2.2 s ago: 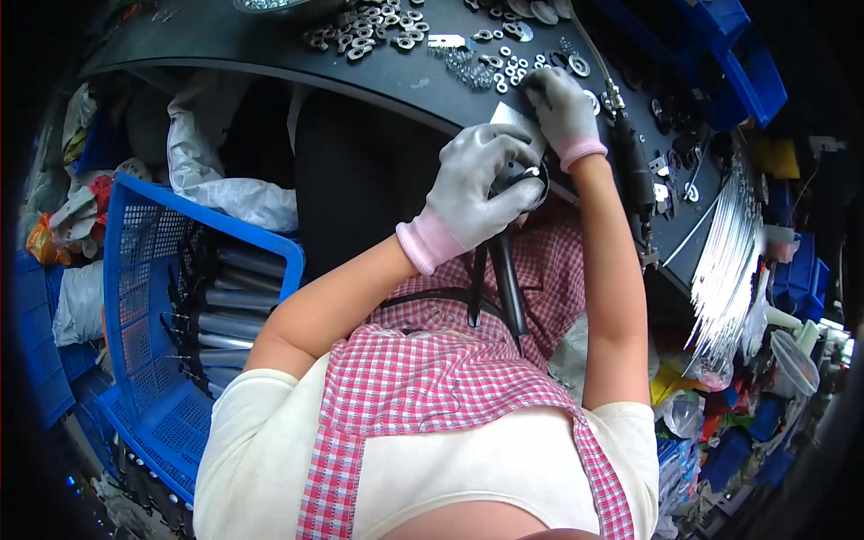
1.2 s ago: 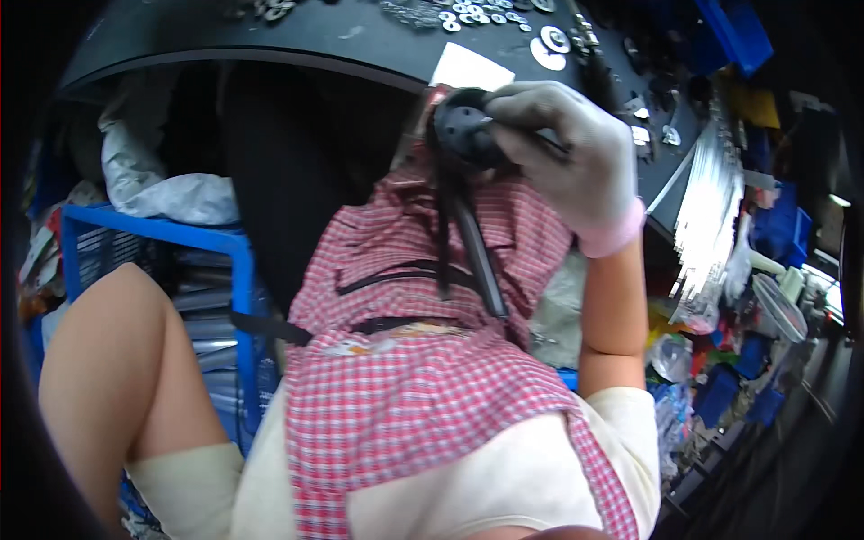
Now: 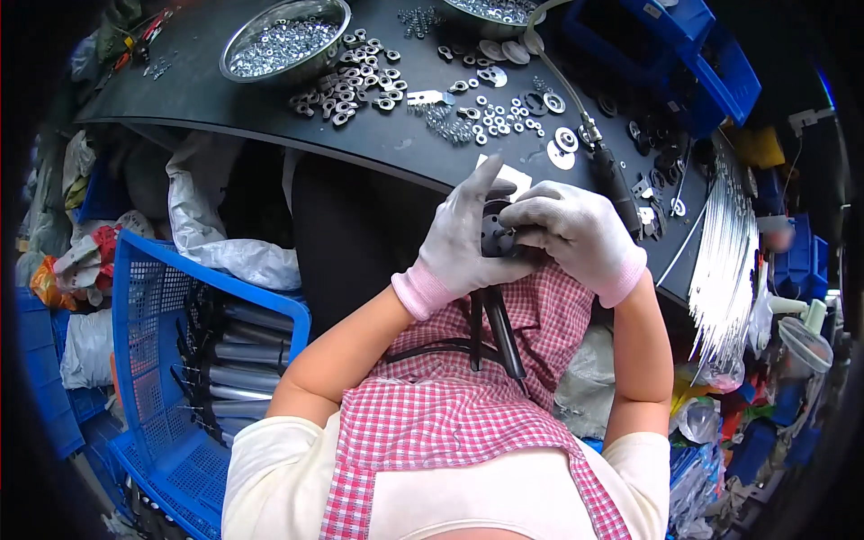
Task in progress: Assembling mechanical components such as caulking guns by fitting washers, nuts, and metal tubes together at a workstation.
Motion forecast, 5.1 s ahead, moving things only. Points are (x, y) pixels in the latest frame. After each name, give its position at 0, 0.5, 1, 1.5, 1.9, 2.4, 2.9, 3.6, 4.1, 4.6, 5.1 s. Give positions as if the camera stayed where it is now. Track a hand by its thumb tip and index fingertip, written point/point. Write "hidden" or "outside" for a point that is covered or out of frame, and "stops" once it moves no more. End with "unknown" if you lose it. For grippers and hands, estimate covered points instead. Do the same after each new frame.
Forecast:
black caulking gun frame with plunger rod: (497, 250) (500, 247) (500, 247) (502, 252) (502, 250) (498, 253) (494, 245) (499, 276) (499, 257) (501, 277) (497, 278)
round metal piston washer: (566, 139) (566, 139) (566, 139) (566, 139) (568, 139) (587, 139) (525, 221) (515, 229) hidden hidden hidden
white plastic piston disc: (516, 53) (516, 53) (516, 53) (516, 53) (516, 53) (516, 53) (516, 53) (520, 125) (520, 225) (517, 232) (503, 227)
left hand: (530, 269)/(497, 157) (528, 271)/(491, 159) (521, 273)/(495, 172) (529, 267)/(504, 216) (505, 243)/(507, 220) (507, 248)/(512, 204) (520, 301)/(508, 173) (532, 265)/(529, 219) (539, 273)/(506, 167) (531, 264)/(528, 205) (537, 264)/(510, 202)
right hand: (523, 238)/(514, 219) (529, 240)/(539, 216) (566, 264)/(539, 219) (573, 158)/(582, 137) (563, 152)/(567, 136) (583, 156)/(578, 118) (523, 253)/(531, 224) (522, 58)/(525, 58) (531, 218)/(525, 176) (521, 138)/(530, 126) (526, 237)/(528, 217)

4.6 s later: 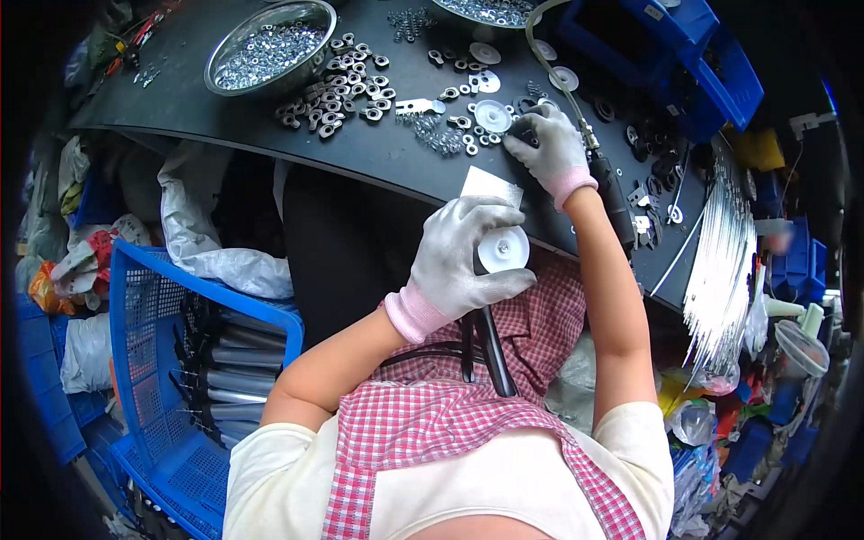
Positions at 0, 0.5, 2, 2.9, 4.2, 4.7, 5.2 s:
black caulking gun frame with plunger rod: (489, 290) (485, 291) (484, 298) (480, 298) (481, 265) (480, 316) (733, 435)
white plastic piston disc: (504, 248) (489, 244) (495, 244) (495, 246) (502, 240) (505, 295) (697, 309)
left hand: (520, 277)/(517, 218) (526, 277)/(499, 214) (527, 283)/(501, 211) (520, 284)/(506, 211) (504, 276)/(466, 168) (512, 297)/(469, 213) (436, 320)/(428, 313)
right hand: (514, 142)/(523, 130) (513, 252)/(516, 232) (510, 255)/(527, 237) (519, 252)/(509, 235) (544, 249)/(541, 218) (495, 284)/(514, 256) (779, 417)/(794, 391)

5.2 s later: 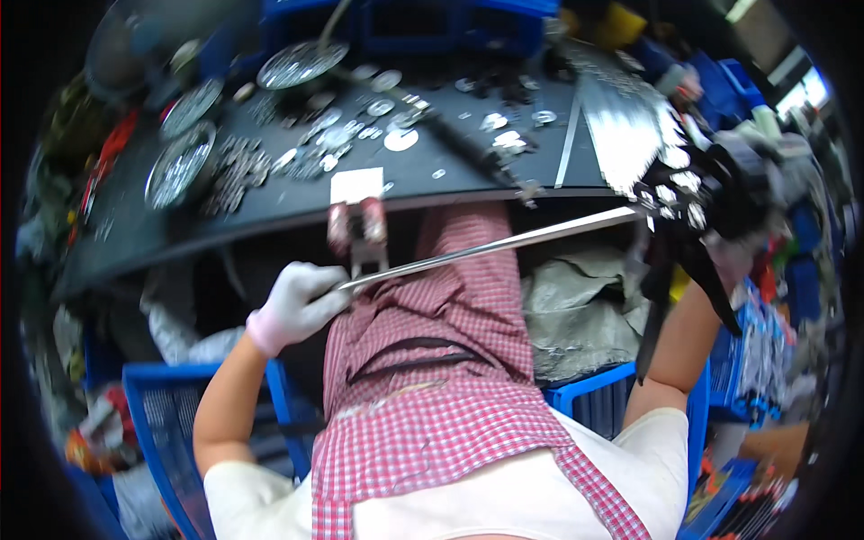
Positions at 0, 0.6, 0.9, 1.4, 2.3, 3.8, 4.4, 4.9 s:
black caulking gun frame with plunger rod: (689, 209) (634, 95) (419, 205) (370, 214) (327, 202) (391, 230) (433, 246) (443, 256)
white plastic piston disc: (518, 134) (668, 62) hidden hidden outside hidden hidden hidden
aluminium barrel tube: hidden hidden hidden hidden (581, 421) (620, 122) (636, 187) (613, 185)
left hand: (349, 295)/(343, 295) (396, 308)/(400, 311) (386, 246)/(390, 257) (345, 239)/(338, 272) (299, 234)/(320, 249) (345, 259)/(357, 238) (393, 215)/(382, 267) (487, 243)/(493, 127)
right hand: (749, 171)/(741, 139) (587, 126)/(631, 109) (420, 246)/(445, 203) (585, 417)/(588, 414) (576, 394)/(583, 387) (636, 140)/(598, 97) (546, 258)/(506, 159) (493, 217)/(475, 178)

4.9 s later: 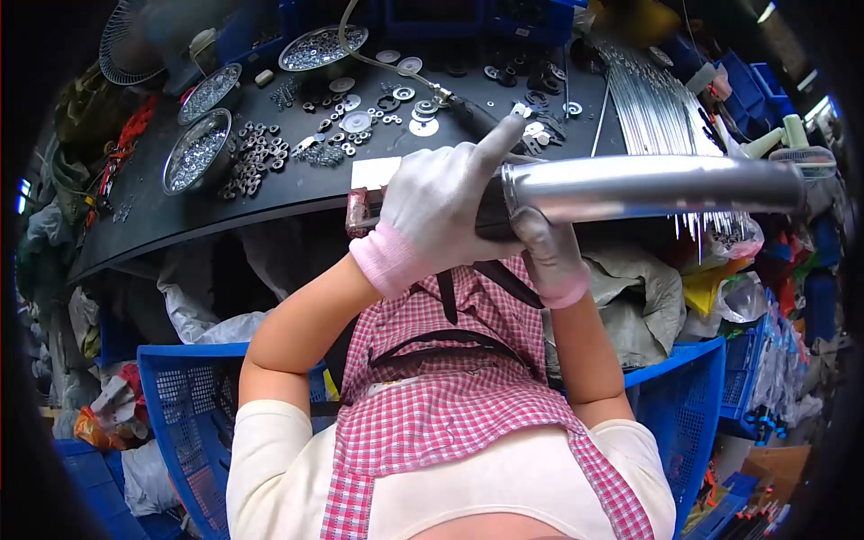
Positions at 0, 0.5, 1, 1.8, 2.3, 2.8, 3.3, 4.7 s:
black caulking gun frame with plunger rod: (466, 250) (309, 237) (305, 277) (333, 279) (304, 290) (254, 302) (259, 316) (276, 314)
aluminium barrel tube: (648, 188) (467, 103) (452, 111) (508, 218) (540, 237) (521, 269) (532, 322) (522, 307)
black ribbed end cap: hidden hidden hidden (670, 214) (693, 228) (701, 274) (725, 327) (692, 310)
left hand: (513, 238)/(524, 117) (319, 232)/(301, 162) (299, 262)/(284, 202) (341, 271)/(341, 217) (314, 279)/(312, 223) (269, 302)/(283, 246) (276, 321)/(307, 284) (295, 321)/(320, 285)
right hand: (521, 212)/(505, 169) (619, 307)/(622, 310) (627, 295)/(634, 295) (661, 225)/(651, 196) (734, 229)/(657, 201) (660, 307)/(711, 254) (697, 373)/(723, 329) (670, 344)/(685, 298)

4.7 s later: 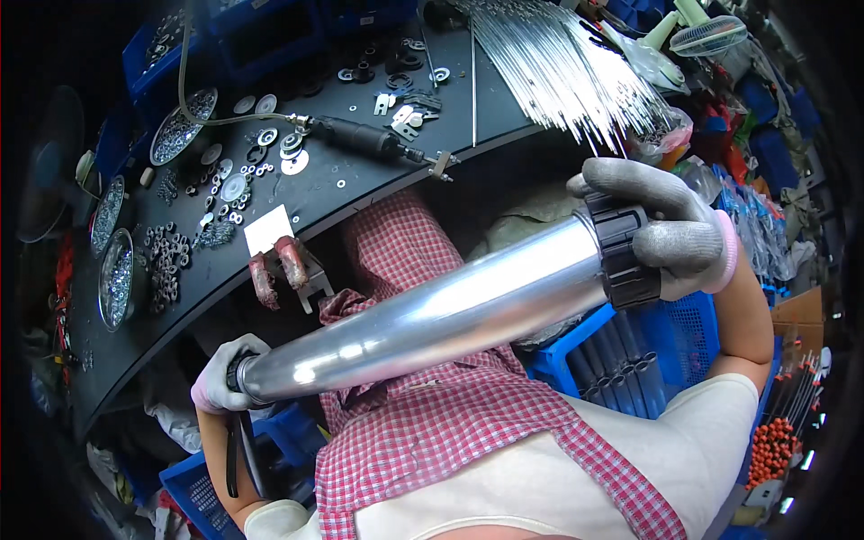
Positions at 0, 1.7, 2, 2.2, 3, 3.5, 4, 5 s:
black caulking gun frame with plunger rod: (240, 405) (215, 452) (210, 503) (210, 537) (235, 539) (258, 511) (262, 505) (262, 505)
aluminium barrel tube: (439, 315) (388, 286) (279, 280) (208, 349) (257, 529) (294, 483) stops
black ribbed end cap: (624, 251) (587, 166) (474, 113) (322, 174) (292, 428) (316, 456) (316, 456) hidden
left hand: (257, 405)/(266, 360) (263, 411)/(269, 361) (231, 456)/(203, 398) (213, 490)/(173, 447) (251, 519)/(245, 533) (271, 472)/(276, 501) (277, 461)/(278, 490) (165, 396)/(163, 389)
right hand: (614, 294)/(609, 244) (583, 157)/(563, 120) (468, 103)/(434, 83) (297, 250)/(231, 161) (299, 470)/(267, 479) (300, 461)/(273, 470) (303, 452)/(284, 457) (220, 385)/(199, 359)

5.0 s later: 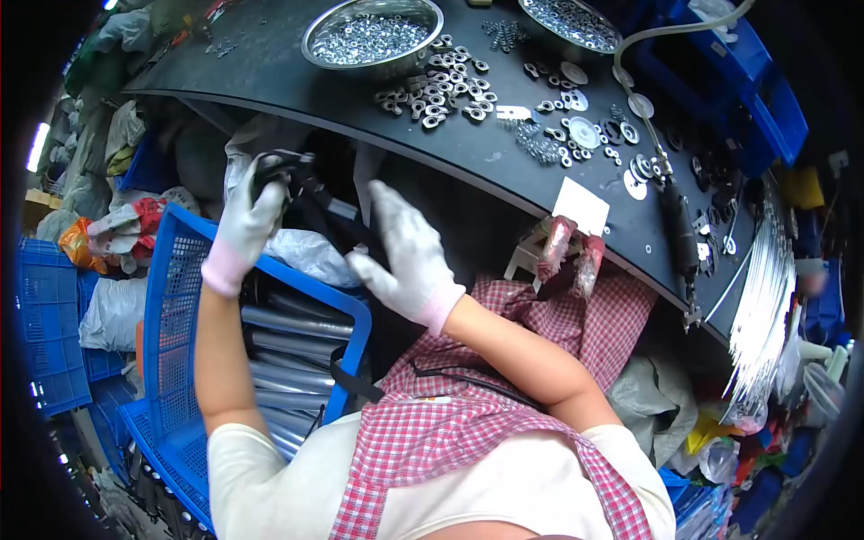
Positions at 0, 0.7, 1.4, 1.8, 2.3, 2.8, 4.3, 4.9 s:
black caulking gun handle frame: (308, 189) (349, 175) (388, 218) (340, 198) (484, 84) (494, 93) (495, 172) (499, 194)
left hand: (287, 178)/(287, 165) (357, 207)/(344, 167) (364, 194)/(367, 174) (339, 197)/(355, 181) (504, 129)/(482, 99) (516, 123)/(501, 100) (494, 216)/(495, 185) (486, 233)/(493, 213)
right hand: (372, 245)/(380, 199) (457, 199)/(453, 161) (527, 63)/(527, 53) (529, 66)/(528, 61) (541, 96)/(529, 96) (539, 127)/(541, 110) (529, 204)/(548, 168) (577, 254)/(586, 211)

